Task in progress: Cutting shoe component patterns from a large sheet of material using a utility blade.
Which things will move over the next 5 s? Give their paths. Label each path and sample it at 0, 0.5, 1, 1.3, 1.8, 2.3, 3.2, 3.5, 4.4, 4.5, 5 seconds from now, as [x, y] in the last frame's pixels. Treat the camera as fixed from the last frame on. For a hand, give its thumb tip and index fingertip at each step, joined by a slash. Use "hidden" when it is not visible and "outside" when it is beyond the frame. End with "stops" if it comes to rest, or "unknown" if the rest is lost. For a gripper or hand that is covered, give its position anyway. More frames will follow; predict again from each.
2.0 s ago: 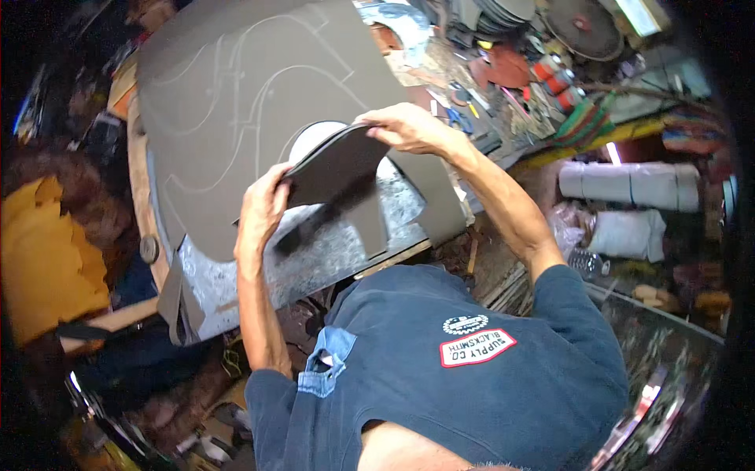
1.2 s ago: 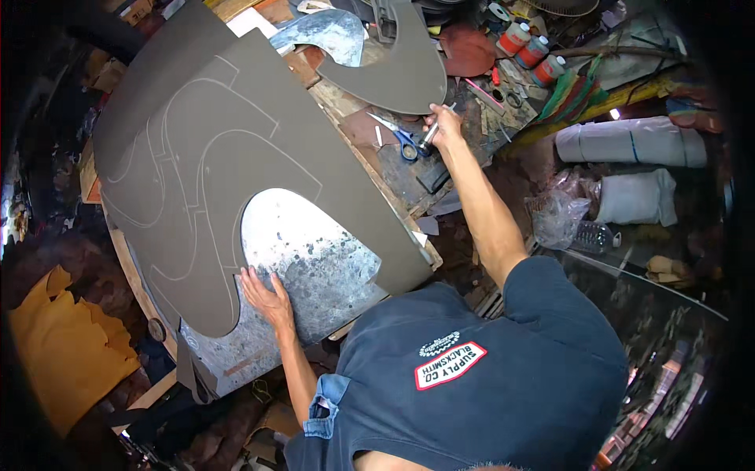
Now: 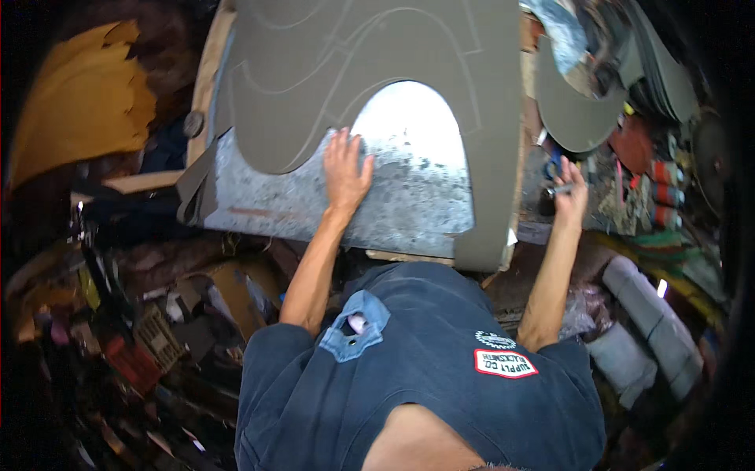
metal utility knife: [563, 190] [532, 179] [530, 195] [524, 199] [522, 251] [532, 261] [325, 181] [245, 131] [240, 126] [240, 135] [250, 195]
large olive sheet with traced patterns: [360, 47] [360, 47] [378, 37] [367, 42] [357, 80] [361, 111] [335, 92] stops
left hand: [368, 157]/[356, 137] [265, 146]/[250, 138] [259, 129]/[236, 115] [255, 131]/[244, 128] [250, 180]/[249, 173] [253, 187]/[249, 179] [252, 115]/[247, 95] [246, 110]/[245, 92] stops
right hand: [574, 164]/[572, 162] [521, 175]/[527, 166] [519, 192]/[535, 188] [511, 198]/[525, 196] [509, 250]/[516, 248] [520, 260]/[527, 255] [329, 196]/[325, 170] [245, 139]/[247, 124] [241, 133]/[245, 130] [241, 146]/[245, 140] [252, 207]/[252, 191]

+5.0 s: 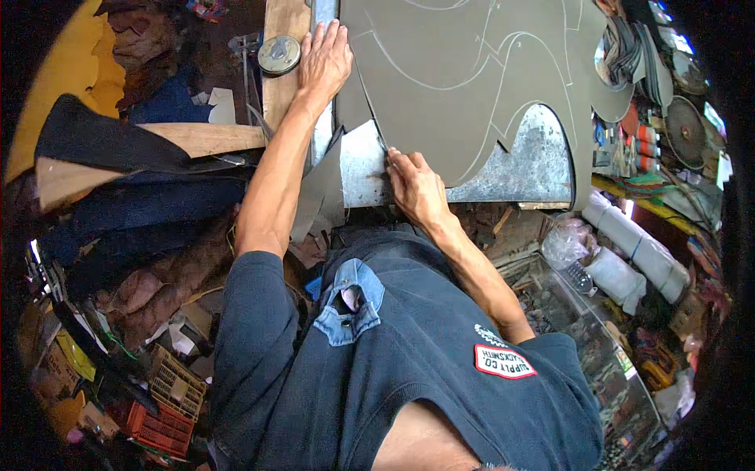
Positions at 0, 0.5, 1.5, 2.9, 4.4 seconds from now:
metal utility knife: [388, 157] [460, 159] [361, 35] [387, 28] [398, 68]
narrow olive offcut strip: [353, 106] [324, 74] [291, 66] stops
left hand: [349, 47]/[342, 28] [287, 120]/[284, 90] [351, 50]/[336, 35] [349, 50]/[345, 40] [368, 41]/[376, 30]
right hand: [394, 172]/[393, 152] [462, 171]/[466, 152] [373, 34]/[359, 29] [397, 28]/[385, 23] [406, 80]/[401, 71]

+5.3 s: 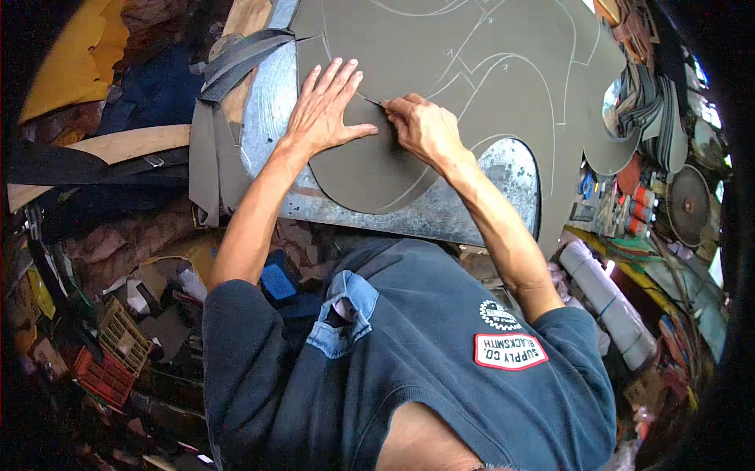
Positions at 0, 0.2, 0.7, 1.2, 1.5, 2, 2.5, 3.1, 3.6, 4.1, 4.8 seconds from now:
metal utility knife: [380, 105] [396, 107] [405, 110] [424, 104] [425, 102] [438, 87] [460, 57] [476, 44] [460, 71] [459, 72] [484, 108]
left hand: [373, 129]/[358, 72] [371, 130]/[356, 71] [409, 129]/[380, 74] unknown
right hand: [396, 115]/[390, 107] [416, 114]/[406, 107] [422, 116]/[410, 108] [442, 108]/[428, 100] [442, 106]/[427, 98] [457, 85]/[442, 82] [473, 58]/[457, 55] [481, 48]/[469, 41] [470, 88]/[465, 75] [469, 86]/[463, 76] [490, 115]/[485, 105]

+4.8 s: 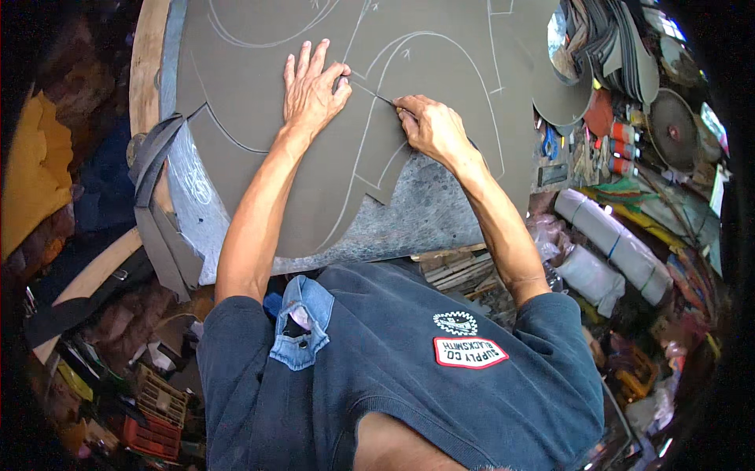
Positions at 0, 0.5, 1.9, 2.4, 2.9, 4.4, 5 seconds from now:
metal utility knife: [398, 107] [382, 113] [349, 218] [329, 250] [283, 294] [346, 291] [344, 287]
curved olive shoe cutout: hidden hidden hidden hidden [288, 189] [295, 185] [305, 216]
left hand: [343, 81]/[344, 71] [376, 95]/[390, 90] [333, 210]/[356, 196] [326, 234]/[343, 231] [326, 236]/[341, 233] [268, 205]/[292, 203] [277, 293]/[287, 293]
right hand: [406, 112]/[399, 102] [376, 115]/[384, 111] [342, 224]/[352, 217] [323, 253]/[332, 251] [298, 269]/[306, 269] [344, 261]/[341, 252] [341, 256]/[340, 259]

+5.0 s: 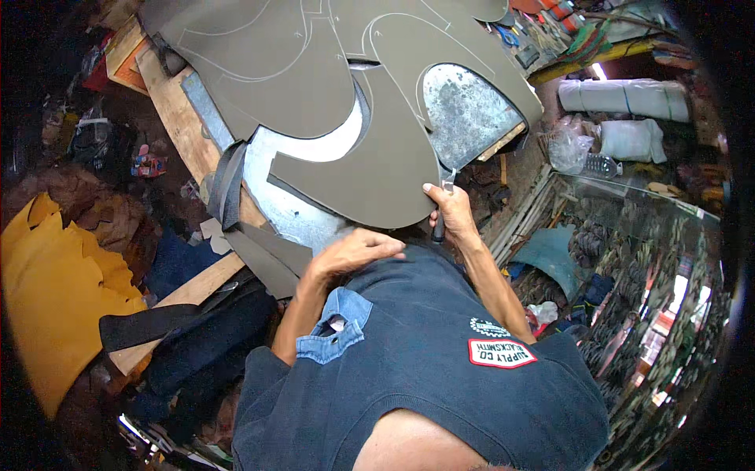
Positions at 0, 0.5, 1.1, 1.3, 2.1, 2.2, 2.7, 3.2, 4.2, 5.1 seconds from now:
metal utility knife: [442, 212] [478, 221] [604, 188] [593, 86] [490, 40] [491, 38] [492, 24] [495, 20] [535, 5] [514, 90]
curved olive shoe cutout: hidden [486, 1] [486, 1] [486, 1] [486, 1] [486, 1] [486, 1] [486, 1] outside [455, 103]
curved olive shoe cutout: [377, 177] [412, 207] [530, 187] [521, 113] [468, 10] [471, 7] [472, 2] [467, 6] outside [460, 95]
left hand: [391, 232]/[398, 240] [347, 78]/[339, 61] [384, 65]/[374, 58] [385, 77]/[376, 62] [364, 98]/[354, 77] [363, 98]/[353, 77] [363, 101]/[353, 79] [363, 101]/[352, 79] [366, 94]/[357, 76] [403, 93]/[397, 89]
right hand: [424, 185]/[425, 192] [459, 217]/[456, 218] [591, 183]/[589, 166] [577, 83]/[566, 67] [491, 21]/[491, 25] [493, 20]/[493, 24] [493, 9]/[492, 12] [490, 12]/[494, 17] outside [506, 86]/[504, 80]

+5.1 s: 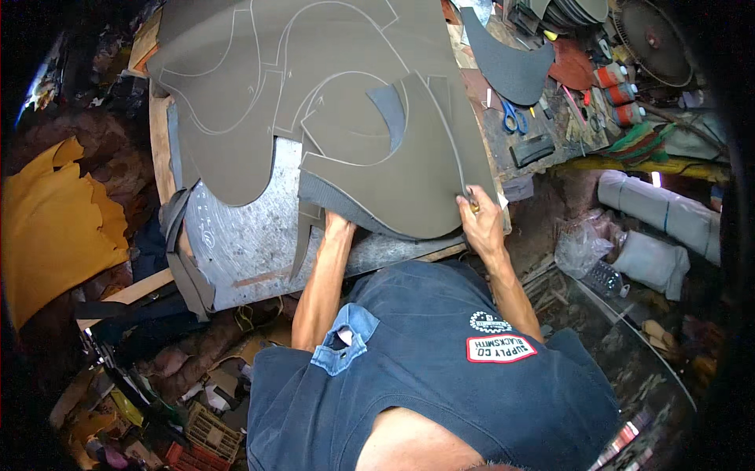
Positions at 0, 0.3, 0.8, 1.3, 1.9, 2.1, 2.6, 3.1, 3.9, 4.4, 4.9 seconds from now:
metal utility knife: [472, 203] [488, 194] [480, 196] [468, 204] [454, 211] [453, 219] [459, 144] [463, 161] [461, 169] [562, 92] [546, 103]
curved olive shoe cutout: [389, 200] [387, 189] [369, 182] [393, 185] [386, 186] [387, 186] [386, 186] [386, 182] [377, 166] [519, 56] [509, 73]
curved olive shoe cutout: [407, 188] [427, 143] [419, 152] [304, 145] [397, 167] [398, 173] [397, 173] [396, 168] [393, 161] [518, 51] [510, 68]
left hand: [339, 173]/[344, 162] [343, 171]/[343, 158] [336, 171]/[343, 162] [336, 169]/[344, 156] [337, 173]/[346, 163] [332, 171]/[343, 161] [336, 171]/[316, 165] [349, 169]/[317, 167] [346, 160]/[324, 141] [424, 72]/[392, 43] [296, 184]/[280, 174]
right hand: [462, 196]/[465, 186] [476, 165]/[478, 160] [458, 187]/[456, 182] [380, 173]/[365, 142] [443, 190]/[440, 174] [442, 199]/[439, 185] [445, 144]/[451, 131] [440, 141]/[445, 146] [442, 144]/[443, 151] [556, 65]/[555, 68] [544, 77]/[547, 80]

